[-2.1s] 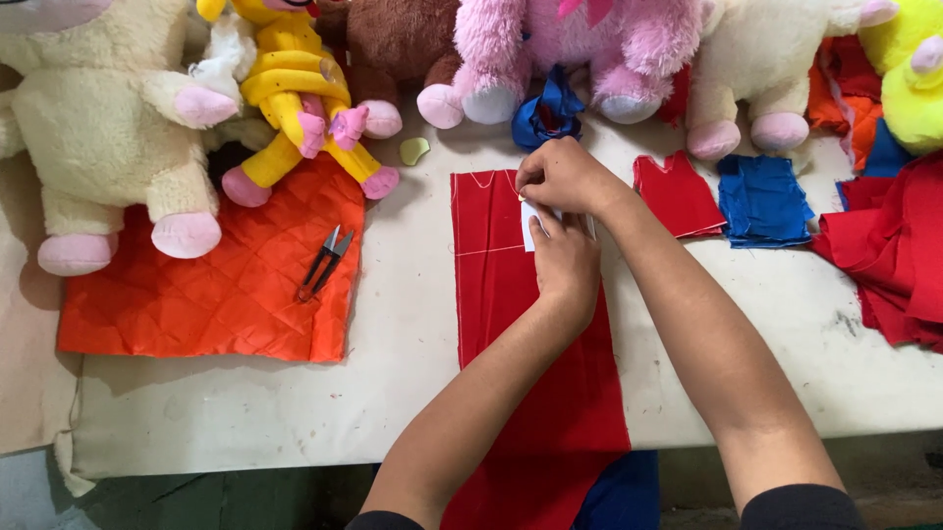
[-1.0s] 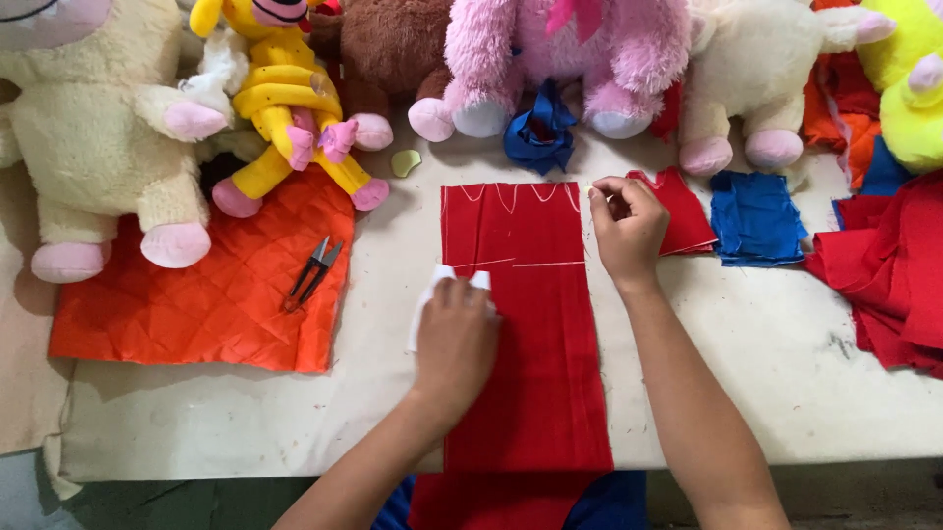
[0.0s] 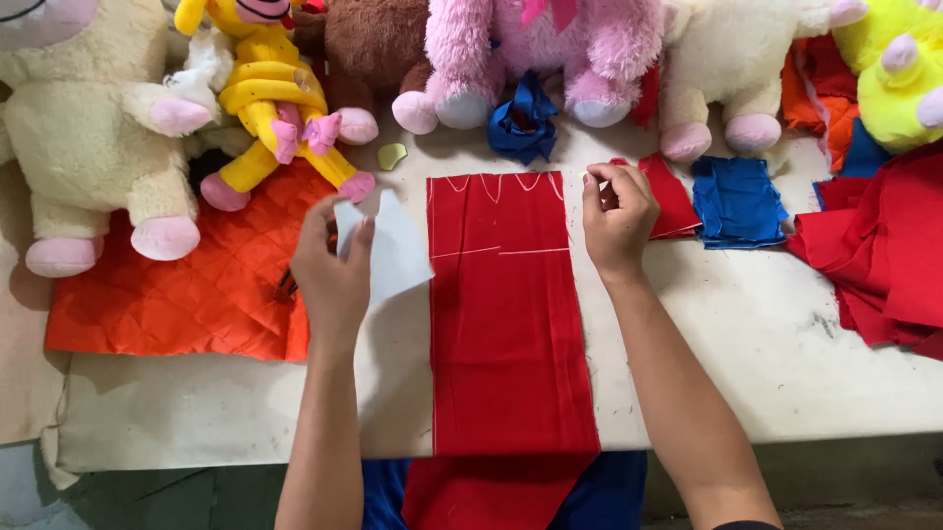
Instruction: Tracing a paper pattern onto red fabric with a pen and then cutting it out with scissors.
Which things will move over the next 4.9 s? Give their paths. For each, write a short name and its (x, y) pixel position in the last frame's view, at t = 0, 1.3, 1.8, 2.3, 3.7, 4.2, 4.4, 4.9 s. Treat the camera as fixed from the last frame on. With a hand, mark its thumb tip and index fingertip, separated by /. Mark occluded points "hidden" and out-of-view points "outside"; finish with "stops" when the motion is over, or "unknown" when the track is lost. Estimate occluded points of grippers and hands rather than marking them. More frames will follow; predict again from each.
long red fabric strip with chalk marks: (510, 339) (510, 339) (510, 339) (510, 339) (510, 339) (502, 321) (503, 322) (512, 327)
white paper pattern: (386, 253) (365, 227) stops
small pale yellow chalk piece: (586, 177) (497, 200) (499, 235) (522, 212) hidden hidden hidden hidden
green-handled thread snips: hidden (618, 237) (618, 237) (618, 237) (602, 206) (564, 223) (585, 207) (598, 221)
left hand: (371, 221)/(347, 200) (473, 213)/(488, 189) (471, 214)/(488, 190) (464, 216)/(479, 192) (451, 217)/(430, 195) (447, 202)/(448, 171) (446, 201)/(470, 190) (458, 204)/(463, 175)
right hand: (591, 174)/(588, 170) (499, 195)/(492, 191) (500, 231)/(492, 226) (524, 211)/(521, 204) (615, 204)/(610, 200) (554, 227)/(561, 223) (567, 198)/(572, 201) (560, 185)/(568, 183)

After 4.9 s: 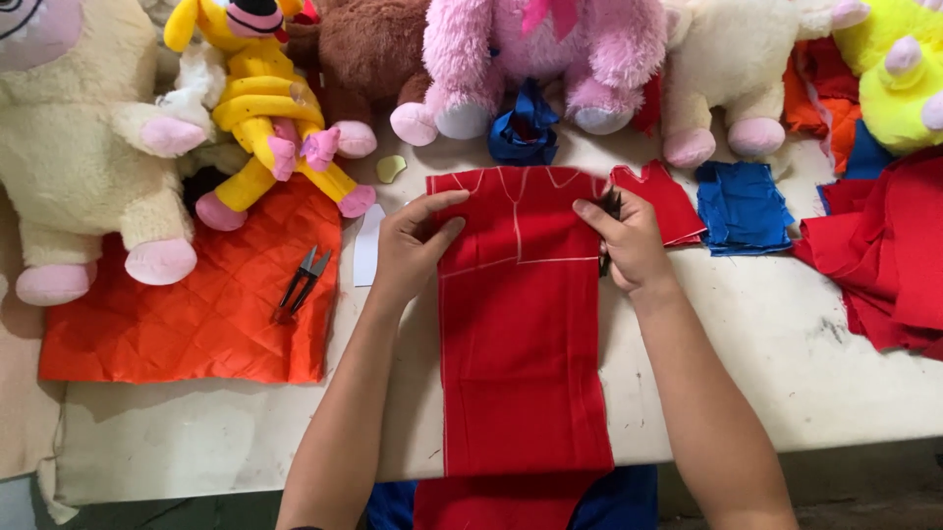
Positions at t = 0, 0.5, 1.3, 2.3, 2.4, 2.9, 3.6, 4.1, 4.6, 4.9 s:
white paper pattern: (368, 249) (368, 249) (387, 249) (475, 244) (471, 242) (467, 228) stops
green-handled thread snips: (607, 236) (612, 231) (590, 230) (517, 275) (511, 274) (510, 263) (514, 260) (528, 263) stops
left hand: (463, 221)/(467, 191) (454, 206)/(439, 155) (388, 261)/(348, 223) (464, 251)/(448, 226) (469, 256)/(455, 215) (462, 250)/(454, 216) (459, 246)/(453, 213) (459, 246)/(453, 214) (459, 247)/(453, 214) (436, 240)/(444, 214)
right hand: (566, 198)/(574, 196) (583, 191)/(593, 180) (566, 213)/(567, 209) (498, 272)/(495, 245) (492, 272)/(490, 246) (495, 259)/(492, 238) (499, 260)/(490, 230) (510, 252)/(500, 235) (508, 258)/(505, 256) (507, 258)/(505, 255)

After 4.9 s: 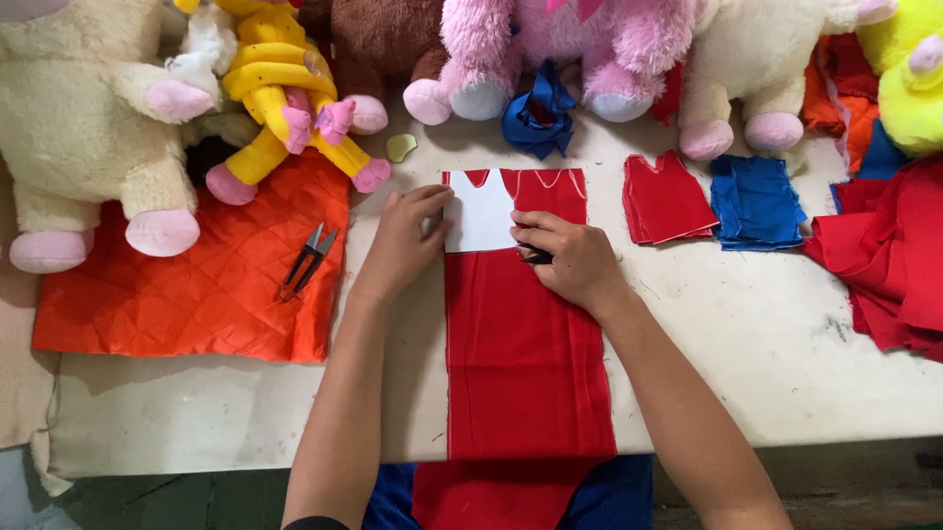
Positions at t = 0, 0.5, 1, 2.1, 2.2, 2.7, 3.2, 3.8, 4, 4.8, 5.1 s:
long red fabric strip with chalk marks: (526, 339) (526, 339) (526, 339) (534, 338) (541, 329) (553, 309) (532, 329) (578, 327) (591, 318) (434, 308) (469, 302)
white paper pattern: (479, 212) (479, 212) (480, 231) (420, 256) stops
green-handled thread snips: (536, 255) (536, 256) (535, 271) (624, 201) (640, 200) (656, 200) (617, 212) (676, 196) (708, 196) (601, 259) (617, 252)
left hand: (447, 222)/(456, 196) (446, 229)/(451, 203) (470, 235)/(484, 201) (485, 182)/(465, 151) (488, 179)/(471, 162) (524, 214)/(505, 146) (486, 198)/(506, 176) (550, 297)/(587, 245) (571, 335)/(596, 246) (455, 243)/(426, 219) (504, 220)/(467, 200)
right hand: (518, 244)/(516, 241) (517, 246)/(514, 243) (516, 262)/(510, 257) (610, 195)/(610, 201) (618, 192)/(613, 196) (656, 187)/(651, 183) (577, 202)/(575, 197) (641, 171)/(651, 180) (701, 170)/(698, 163) (566, 247)/(574, 240) (583, 235)/(589, 239)

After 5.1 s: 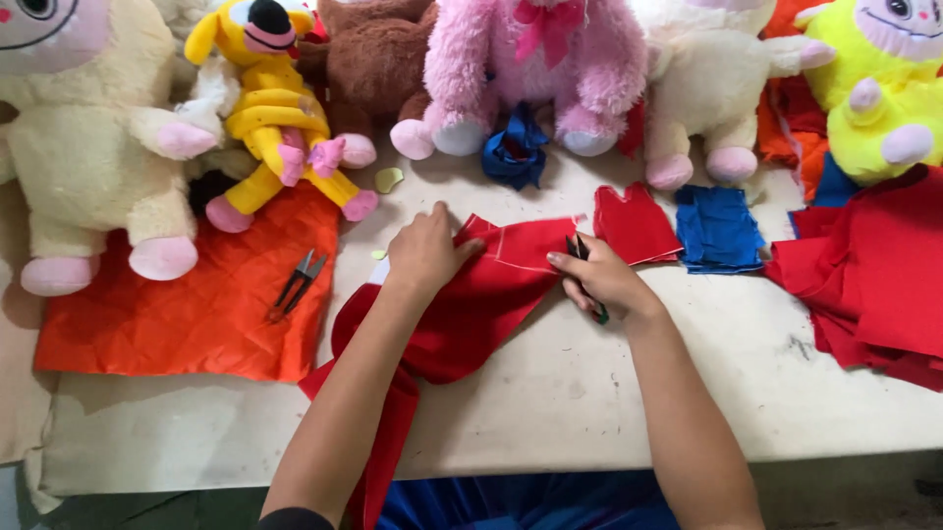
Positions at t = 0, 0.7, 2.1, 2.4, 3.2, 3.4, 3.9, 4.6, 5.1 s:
long red fabric strip with chalk marks: (449, 324) (449, 332) (422, 319) (422, 319) (422, 319) (427, 320) (422, 266) (461, 138) (465, 193)
green-handled thread snips: (585, 275) (603, 268) (573, 271) (555, 269) (564, 257) (566, 282) (613, 186) (671, 146) (660, 148)
left hand: (481, 247)/(448, 228) (477, 263)/(471, 219) (541, 329)/(537, 293) (541, 330)/(535, 289) (546, 323)/(532, 295) (557, 326)/(550, 292) (543, 202)/(583, 203) (436, 122)/(469, 127) (427, 157)/(443, 181)
right hand: (553, 260)/(560, 264) (569, 260)/(576, 265) (575, 271)/(571, 281) (560, 257)/(570, 290) (561, 235)/(567, 274) (548, 225)/(545, 241) (597, 156)/(610, 159) (627, 133)/(648, 130) (600, 144)/(606, 133)

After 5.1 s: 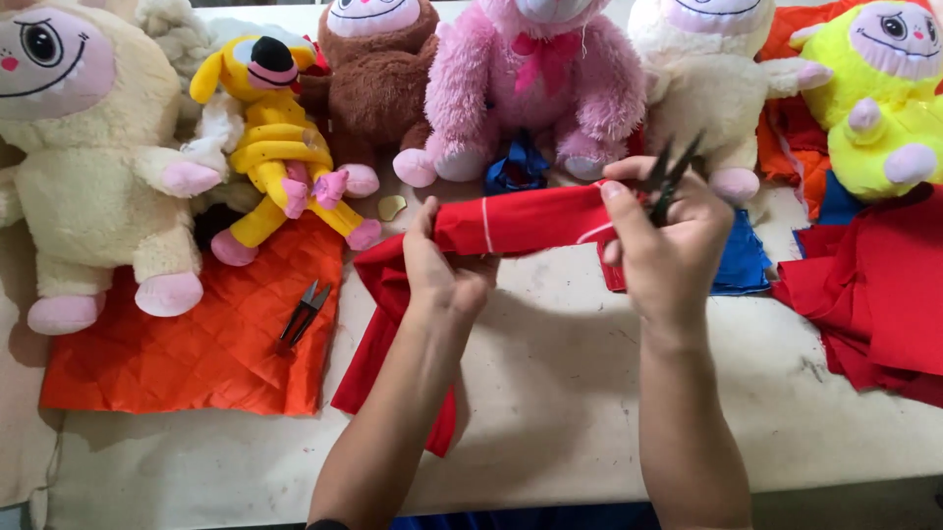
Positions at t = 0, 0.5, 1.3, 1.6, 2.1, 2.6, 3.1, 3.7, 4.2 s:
long red fabric strip with chalk marks: (471, 228) (438, 179) (395, 174) (412, 170) (417, 175) (422, 172) (435, 178) (432, 178) (394, 168)
green-handled thread snips: (666, 188) (706, 176) (513, 240) (531, 252) (532, 244) (531, 239) (545, 224) (546, 245) (554, 252)
left hand: (433, 195)/(449, 216) (492, 221)/(475, 240) (477, 211)/(440, 180) (486, 210)/(446, 176) (499, 220)/(467, 183) (511, 223)/(474, 190) (530, 222)/(500, 201) (523, 222)/(492, 201) (463, 191)/(435, 176)
right hand: (606, 184)/(612, 173) (646, 164)/(657, 168) (533, 225)/(487, 250) (533, 229)/(510, 250) (546, 219)/(515, 251) (549, 223)/(512, 223) (559, 216)/(537, 234) (555, 222)/(533, 240) (568, 233)/(533, 255)

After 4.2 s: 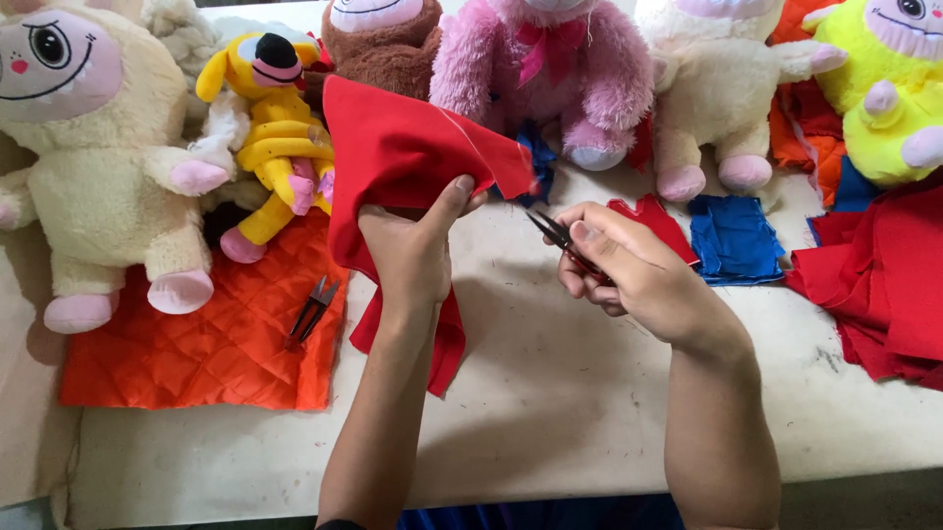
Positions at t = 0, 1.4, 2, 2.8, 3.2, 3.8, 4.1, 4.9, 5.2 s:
long red fabric strip with chalk marks: (401, 159) (432, 168) (438, 163) (438, 164) (438, 164) (459, 169) (453, 166) (476, 170) (468, 170)
green-handled thread snips: (563, 241) (552, 225) (557, 231) (553, 236) (554, 237) (567, 237) (563, 231) (577, 236) (575, 236)
left hand: (470, 181)/(442, 166) (526, 221)/(503, 200) (530, 226)/(508, 204) (528, 232)/(504, 201) (525, 229)/(497, 200) (545, 226)/(514, 216) (540, 229)/(512, 217) (558, 242)/(535, 226) (556, 243)/(536, 225)
right hand: (577, 221)/(542, 245) (568, 219)/(530, 234) (571, 220)/(531, 241) (564, 223)/(531, 244) (565, 222)/(531, 242) (575, 214)/(556, 246) (576, 216)/(550, 244) (590, 211)/(564, 242) (586, 212)/(559, 239)

